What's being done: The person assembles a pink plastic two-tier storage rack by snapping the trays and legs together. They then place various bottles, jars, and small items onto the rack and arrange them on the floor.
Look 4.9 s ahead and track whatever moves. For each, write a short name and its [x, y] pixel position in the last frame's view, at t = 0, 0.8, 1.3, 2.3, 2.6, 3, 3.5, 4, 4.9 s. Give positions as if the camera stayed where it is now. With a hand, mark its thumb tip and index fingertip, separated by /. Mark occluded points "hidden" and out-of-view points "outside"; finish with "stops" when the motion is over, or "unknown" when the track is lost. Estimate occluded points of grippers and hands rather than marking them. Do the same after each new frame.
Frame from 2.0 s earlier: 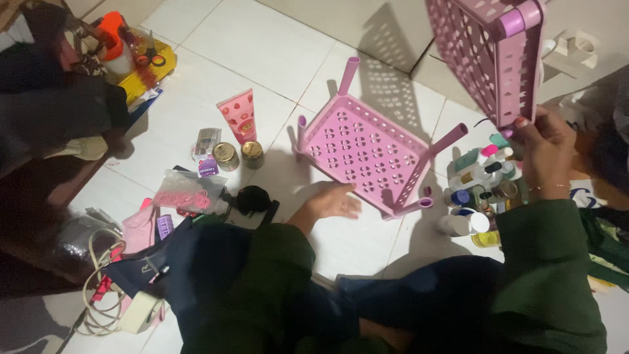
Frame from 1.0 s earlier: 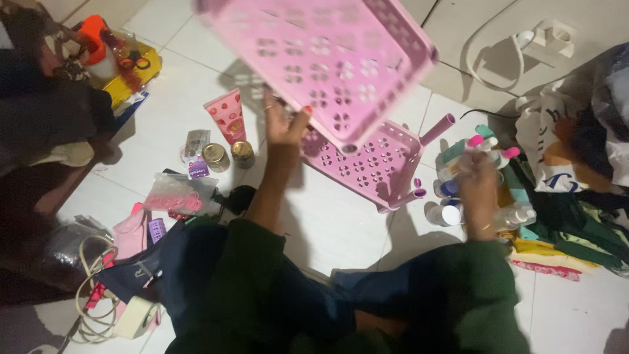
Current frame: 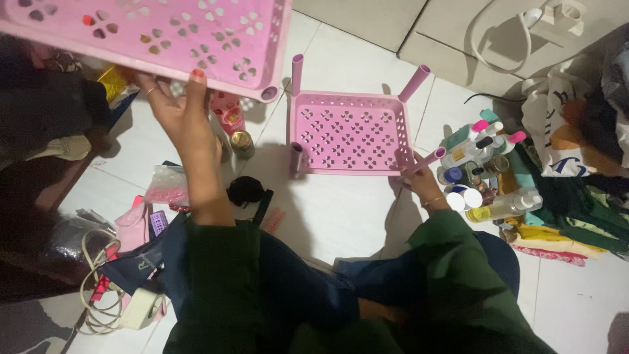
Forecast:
pink tray with legs: [350, 135] [290, 187] [290, 187] [290, 187] [290, 187] [290, 187] [290, 187] [290, 187] [283, 202]
pink perforated tray without legs: [162, 34] [368, 85] [375, 78] [360, 90] [361, 93] [359, 92] [362, 94] [369, 112] [369, 124]
left hand: [201, 78]/[144, 62] [356, 137]/[316, 84] [253, 108]/[263, 100] [279, 134]/[278, 130] [283, 139]/[280, 134] [289, 141]/[284, 138] [298, 150]/[291, 138] [277, 121]/[281, 122] [281, 118]/[280, 99]
right hand: [402, 169]/[408, 155] [403, 137]/[402, 118] [446, 125]/[439, 124] [437, 114]/[439, 114] [437, 115]/[437, 114] [434, 112]/[436, 113] [437, 112]/[443, 116] [442, 107]/[446, 102] [441, 114]/[445, 103]

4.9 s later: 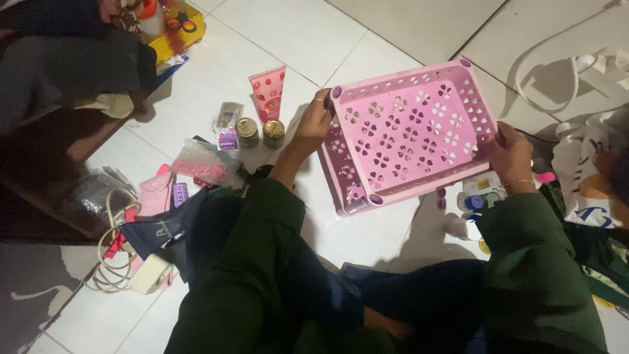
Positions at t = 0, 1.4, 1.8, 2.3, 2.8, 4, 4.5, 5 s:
pink tray with legs: [346, 179] [374, 228] [410, 258] [368, 217] [362, 192] [308, 149] [326, 164] [336, 180]
pink perforated tray without legs: [413, 133] [412, 148] [399, 150] [398, 156] [394, 155] [394, 151] [417, 148] [419, 142]
left hand: [328, 110]/[331, 92] [325, 159]/[325, 134] [363, 224]/[361, 224] [325, 113]/[318, 89] [325, 102]/[327, 79] [337, 111]/[324, 75] [335, 112]/[342, 93] [335, 113]/[339, 97]
right hand: [486, 136]/[492, 126] [418, 195]/[454, 173] [451, 165]/[470, 138] [454, 162]/[464, 144] [448, 158]/[458, 138] [440, 106]/[432, 93] [415, 110]/[421, 79] [343, 136]/[343, 96]

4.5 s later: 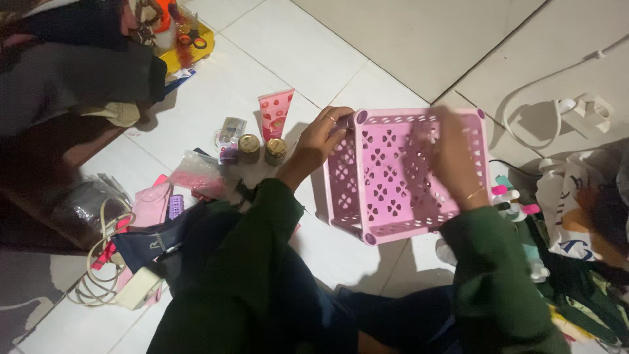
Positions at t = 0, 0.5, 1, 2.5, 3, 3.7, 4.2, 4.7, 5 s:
pink tray with legs: [344, 185] [348, 200] [351, 203] [382, 196] [390, 201] stops
pink perforated tray without legs: [418, 172] [421, 167] [415, 161] [383, 136] [393, 135] stops
small pink plastic cap: hidden hidden [435, 221] [435, 221] [411, 206] [374, 182] [334, 141] [307, 125] [313, 127]
small pink plastic cap: [439, 233] [439, 233] [439, 233] [439, 233] [430, 226] [409, 209] [372, 178] [322, 157] [317, 158]
left hand: [343, 132]/[351, 114] [342, 132]/[347, 117] [332, 133]/[335, 115] [299, 175]/[293, 166] [328, 213]/[321, 215] [382, 187]/[385, 175] [329, 145]/[334, 137] [299, 132]/[298, 122] [304, 133]/[303, 125]
right hand: [419, 136]/[427, 109] [350, 156]/[353, 118] [336, 151]/[340, 123] [448, 234]/[443, 217] [422, 236]/[423, 229] [399, 208]/[403, 198] [379, 175]/[375, 169] [326, 154]/[327, 150] [316, 156]/[320, 152]

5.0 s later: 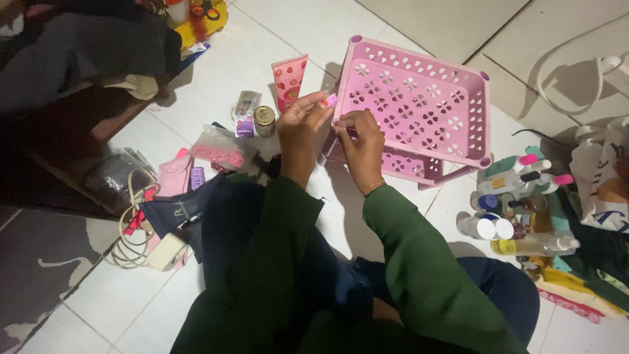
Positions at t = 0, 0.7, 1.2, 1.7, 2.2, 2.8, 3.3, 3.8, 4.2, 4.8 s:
small pink plastic cap: [330, 100] [331, 102] [328, 108] [328, 112] [326, 112] [329, 110] [329, 109] [327, 109] [335, 113] [386, 129]
left hand: [322, 103]/[321, 96] [323, 106]/[322, 99] [322, 111]/[321, 105] [322, 115]/[322, 109] [322, 117]/[322, 110] [323, 116]/[323, 109] [321, 115]/[322, 107] [322, 113]/[322, 106] [328, 118]/[328, 108] [374, 131]/[383, 120]
right hand: [335, 127]/[339, 122] [341, 136]/[335, 122] [343, 131]/[345, 123] [344, 134]/[348, 132] [332, 128]/[344, 131] [334, 128]/[346, 134] [335, 124]/[345, 133] [332, 139]/[343, 121] [349, 130]/[349, 118] [397, 131]/[394, 122]

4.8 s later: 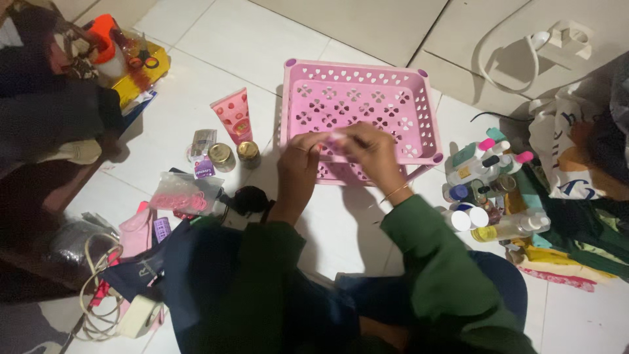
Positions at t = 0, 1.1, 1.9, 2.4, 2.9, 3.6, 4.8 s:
pink tray with legs: [346, 172] [346, 172] [346, 172] [346, 172] [351, 174] [377, 151] [355, 145]
pink perforated tray without legs: [359, 111] [359, 111] [359, 111] [359, 111] [362, 113] [394, 84] [394, 58]
small pink plastic cap: [332, 140] [422, 69] hidden hidden [431, 75] hidden hidden
left hand: [318, 146]/[322, 134] [318, 150]/[322, 145] [320, 150]/[322, 146] [297, 150]/[299, 124] [285, 180]/[278, 171] [306, 162]/[294, 144] [312, 151]/[306, 142]
right hand: [342, 141]/[337, 132] [430, 76]/[432, 75] [428, 73]/[433, 78] [428, 89]/[427, 80] [399, 198]/[400, 184] [433, 185]/[439, 165] [406, 154]/[407, 147]

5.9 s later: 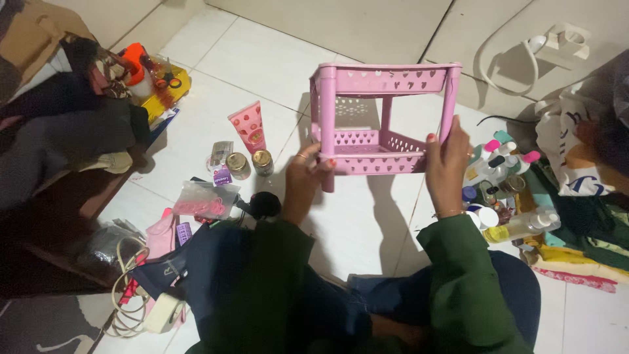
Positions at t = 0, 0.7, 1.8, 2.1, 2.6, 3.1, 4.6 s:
pink tray with legs: [371, 154] [378, 155] [383, 112] [368, 105] [358, 103] [362, 132] [377, 197]
pink perforated tray without legs: [385, 79] [404, 83] [426, 29] [383, 7] outside [395, 41] [378, 139]
left hand: [332, 161]/[326, 146] [319, 151]/[306, 135] [269, 133]/[266, 117] [267, 128]/[271, 100] [263, 126]/[272, 95] [282, 133]/[281, 111] [331, 132]/[325, 107]
right hand: [430, 137]/[453, 115] [419, 157]/[425, 152] [506, 122]/[492, 125] [485, 107]/[464, 104] [442, 138]/[446, 124] [444, 147]/[436, 140] [499, 172]/[501, 154]

